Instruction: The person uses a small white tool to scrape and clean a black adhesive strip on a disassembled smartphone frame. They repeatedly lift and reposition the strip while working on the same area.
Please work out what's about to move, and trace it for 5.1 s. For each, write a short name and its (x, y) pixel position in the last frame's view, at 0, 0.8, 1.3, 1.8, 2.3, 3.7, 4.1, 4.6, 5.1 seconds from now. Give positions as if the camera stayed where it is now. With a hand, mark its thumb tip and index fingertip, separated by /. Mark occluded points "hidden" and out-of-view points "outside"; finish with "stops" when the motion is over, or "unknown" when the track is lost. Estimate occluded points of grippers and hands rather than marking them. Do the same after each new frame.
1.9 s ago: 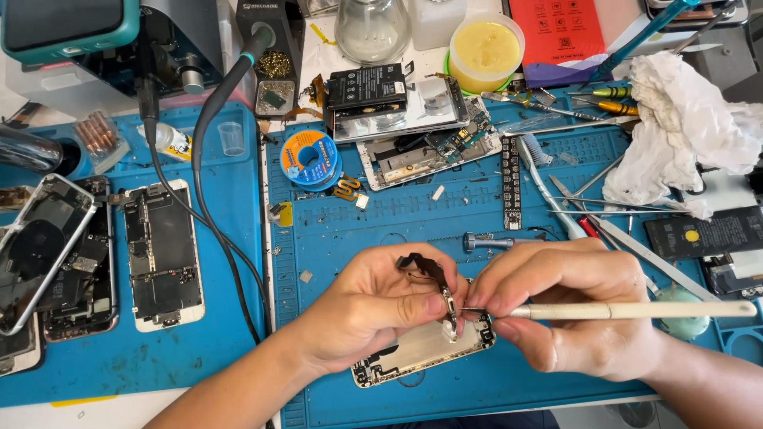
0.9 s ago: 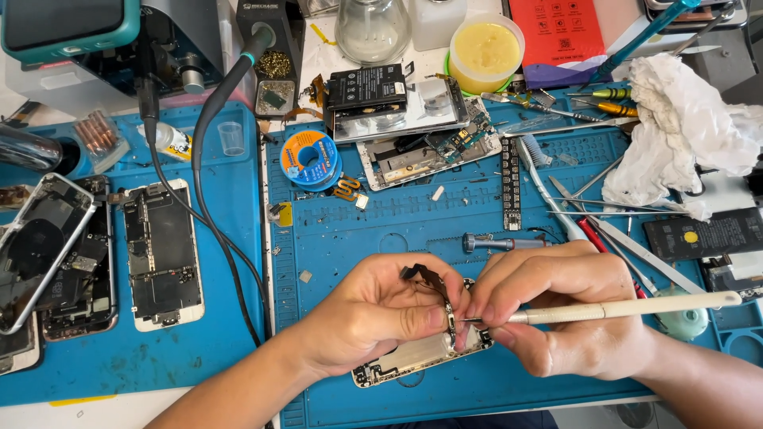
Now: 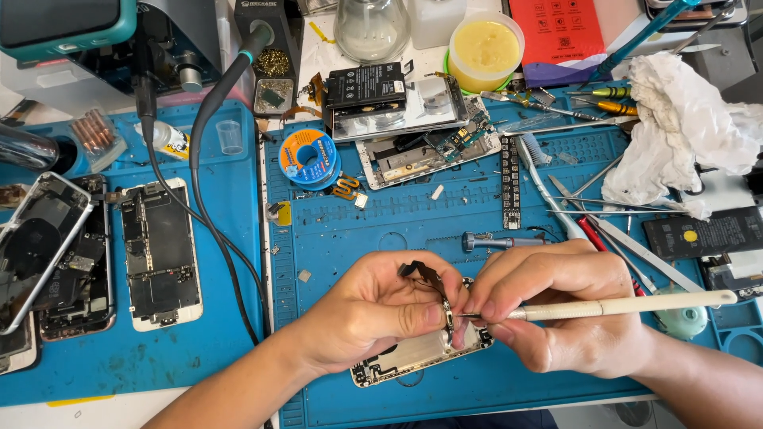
white-handled craft knife: (598, 307) (603, 308) (603, 308) (602, 305) (599, 306) (589, 293) (607, 305) (556, 343) (560, 327)
left hand: (443, 319)/(457, 304) (444, 314)/(457, 299) (445, 313)/(458, 296) (443, 311)/(456, 294) (444, 312)/(458, 295) (443, 306)/(459, 291) (442, 298)/(453, 279) (444, 290)/(449, 270) (455, 289)/(448, 274)
right hand: (487, 328)/(489, 318) (486, 325)/(490, 318) (484, 323)/(489, 317) (486, 319)/(489, 315) (486, 323)/(488, 314) (479, 320)/(484, 315) (499, 328)/(492, 313) (469, 312)/(470, 287) (482, 297)/(477, 271)

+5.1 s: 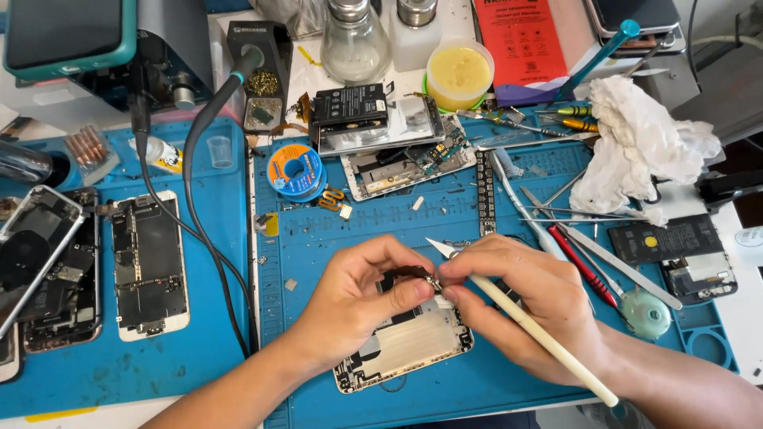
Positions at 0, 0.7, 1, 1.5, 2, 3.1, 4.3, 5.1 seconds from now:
white-handled craft knife: (521, 318) (515, 308) (522, 306) (541, 306) (545, 294) (574, 309) (573, 312) (541, 316)
left hand: (429, 289)/(424, 275) (430, 290)/(423, 279) (426, 284)/(416, 275) (428, 291)/(438, 272) (425, 297)/(438, 277) (423, 292)/(413, 282) (416, 295)/(422, 276) (411, 299)/(421, 282)
right hand: (451, 294)/(446, 270) (458, 286)/(444, 269) (464, 284)/(446, 269) (478, 279)/(459, 270) (487, 274)/(471, 249) (474, 300)/(467, 296) (474, 314)/(468, 300) (457, 324)/(459, 303)

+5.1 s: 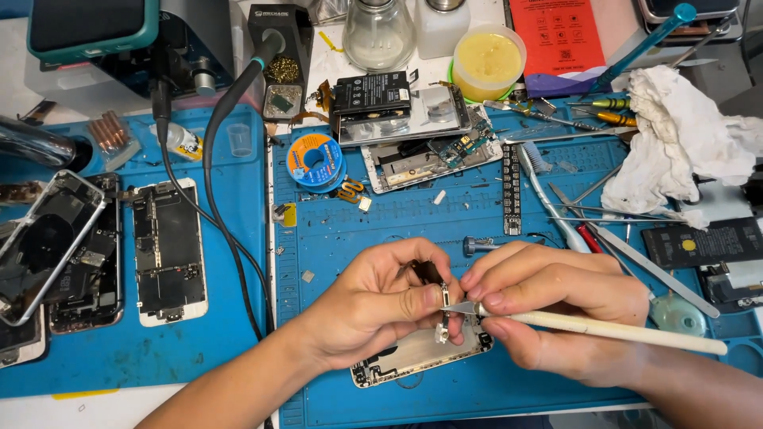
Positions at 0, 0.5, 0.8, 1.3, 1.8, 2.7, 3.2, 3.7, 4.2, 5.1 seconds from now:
white-handled craft knife: (581, 325) (576, 328) (577, 325) (606, 320) (608, 316) (596, 320) (606, 325) (609, 305) (600, 317) (580, 323)
left hand: (437, 300)/(447, 282) (440, 301)/(449, 284) (441, 307)/(451, 293) (448, 286)/(441, 271) (449, 290)/(440, 274) (454, 299)/(445, 276) (457, 300)/(443, 278) (458, 298)/(449, 268) (450, 281)/(442, 258) (449, 285)/(442, 262)
right hand: (487, 329)/(490, 307) (482, 328)/(487, 308) (489, 328)/(491, 309) (503, 309)/(504, 300) (501, 304)/(506, 297) (480, 304)/(474, 294) (483, 304)/(482, 295) (491, 300)/(491, 273) (505, 297)/(480, 279) (489, 293)/(473, 283)

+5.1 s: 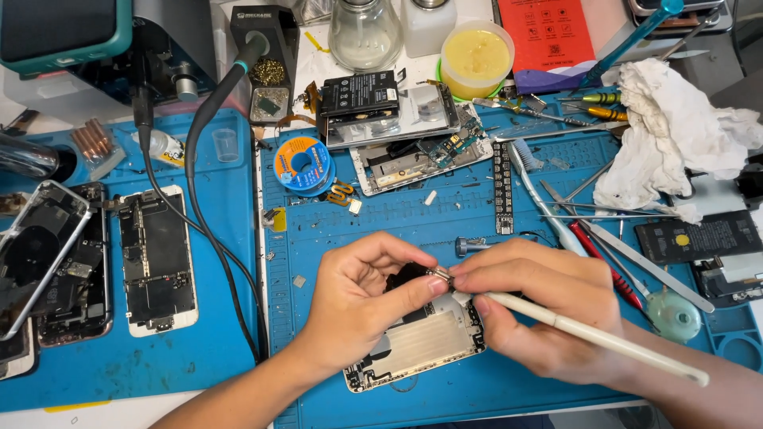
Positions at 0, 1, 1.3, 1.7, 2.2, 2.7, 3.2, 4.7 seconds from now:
right hand: (478, 297)/(462, 287) (483, 301)/(468, 295) stops

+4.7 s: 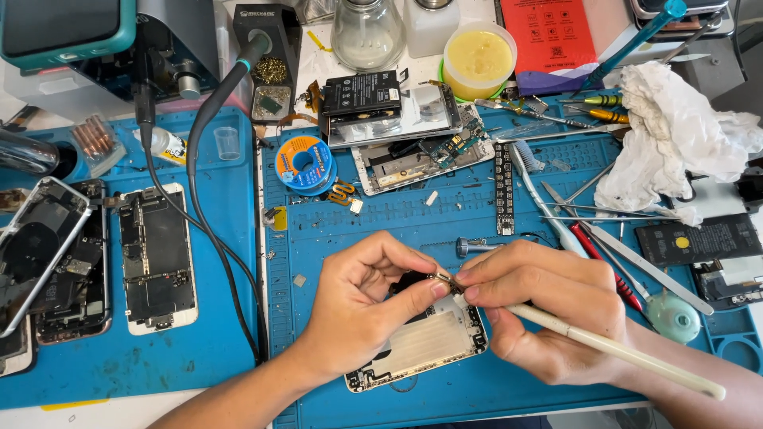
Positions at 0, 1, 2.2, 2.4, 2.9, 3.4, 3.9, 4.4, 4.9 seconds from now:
white-handled craft knife: (583, 336) (580, 341) (571, 341) (576, 342) (584, 324) (584, 369) (590, 362) (582, 361) (592, 344)
black flex cable with charging port: (423, 276) (426, 278) (425, 282) (425, 279) (427, 279) (436, 284) stops
left hand: (444, 290)/(429, 276) (444, 292)/(430, 278) (445, 294)/(428, 279) (442, 290)/(426, 277) (441, 291)/(423, 278) (446, 296)/(426, 300) (445, 297)/(421, 299) (446, 293)/(423, 300) (447, 294)/(428, 300)
right hand: (486, 303)/(471, 301) (483, 307)/(470, 300) (475, 302)/(467, 298) (478, 300)/(470, 301) (486, 298)/(471, 291) (487, 326)/(473, 313) (492, 322)/(478, 309) stops

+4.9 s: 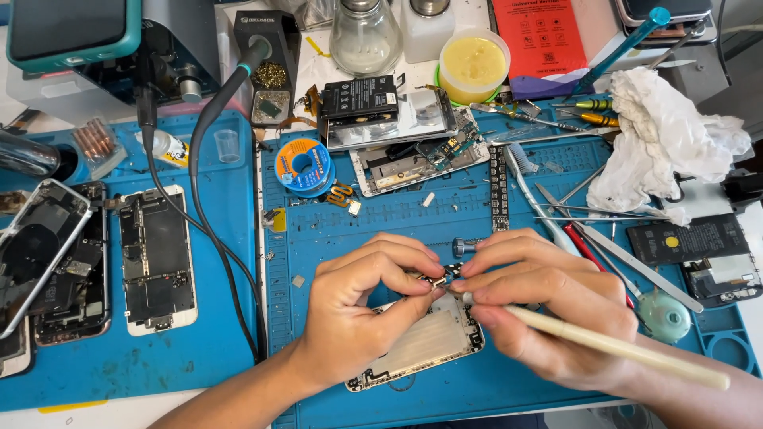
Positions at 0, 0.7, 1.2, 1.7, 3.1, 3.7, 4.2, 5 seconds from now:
white-handled craft knife: (581, 335) (572, 354) (558, 361) (572, 328) (559, 318) (563, 305) (556, 329) (553, 336)
right hand: (480, 312)/(477, 297) (478, 321)/(472, 302) (470, 325)/(464, 312) (484, 328)/(474, 296) (466, 291)/(471, 296) (466, 301)/(479, 297) (464, 307)/(470, 302) (464, 310)/(476, 306)

